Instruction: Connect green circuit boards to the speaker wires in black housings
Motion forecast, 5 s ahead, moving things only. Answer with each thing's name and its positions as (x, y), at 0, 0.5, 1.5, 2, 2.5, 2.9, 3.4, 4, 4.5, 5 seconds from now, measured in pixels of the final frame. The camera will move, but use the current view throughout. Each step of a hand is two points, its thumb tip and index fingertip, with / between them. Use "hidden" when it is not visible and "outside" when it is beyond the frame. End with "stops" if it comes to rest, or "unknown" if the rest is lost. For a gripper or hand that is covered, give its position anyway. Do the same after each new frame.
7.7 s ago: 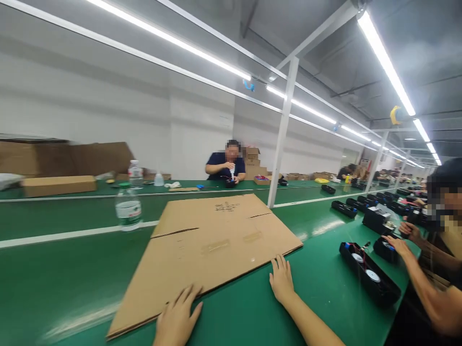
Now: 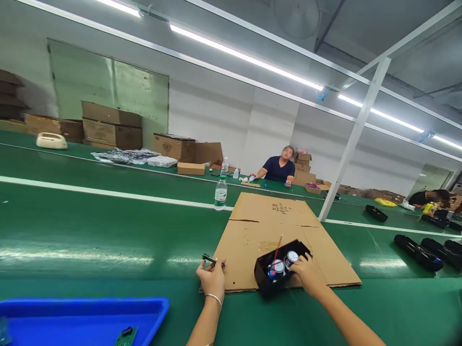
black speaker housing with red wires: (282, 267) outside outside stops
green circuit board: (210, 259) (217, 272) outside outside outside outside outside outside stops
left hand: (217, 257)/(210, 258) (224, 277)/(216, 274) outside outside outside outside outside outside outside outside
right hand: (294, 275)/(290, 278) outside outside outside outside/(268, 345) outside outside outside outside outside

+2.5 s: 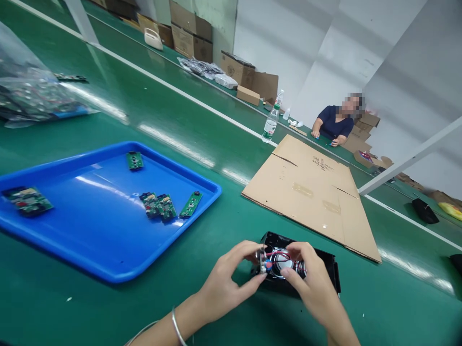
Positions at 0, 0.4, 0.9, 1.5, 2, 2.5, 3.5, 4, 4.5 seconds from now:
green circuit board: (261, 262) (268, 283) (260, 265) (266, 270) (267, 274) (266, 272) (263, 273) (264, 274) (258, 266)
left hand: (264, 272)/(267, 250) (275, 302)/(281, 268) (270, 279)/(268, 260) (269, 276)/(272, 274) (270, 279)/(275, 270) (269, 277)/(270, 277) (269, 280)/(273, 283) (268, 281)/(277, 277) (263, 273)/(262, 276)
right hand: (282, 267)/(284, 257) (297, 292)/(294, 298) (297, 278)/(287, 284) (277, 276)/(271, 281) (280, 279)/(271, 287) (279, 277)/(271, 288) (276, 280)/(273, 279) (275, 277)/(275, 276) (288, 270)/(284, 271)

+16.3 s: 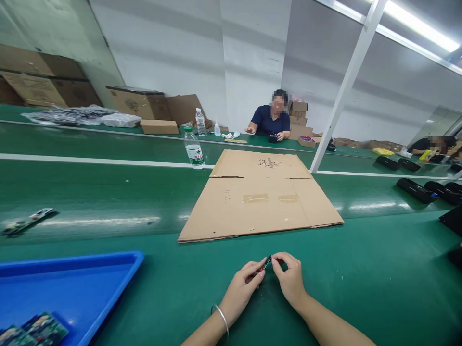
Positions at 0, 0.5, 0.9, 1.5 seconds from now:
right hand: (274, 258)/(270, 263) (274, 261)/(268, 263) (271, 267)/(263, 268) (270, 268)/(268, 264)

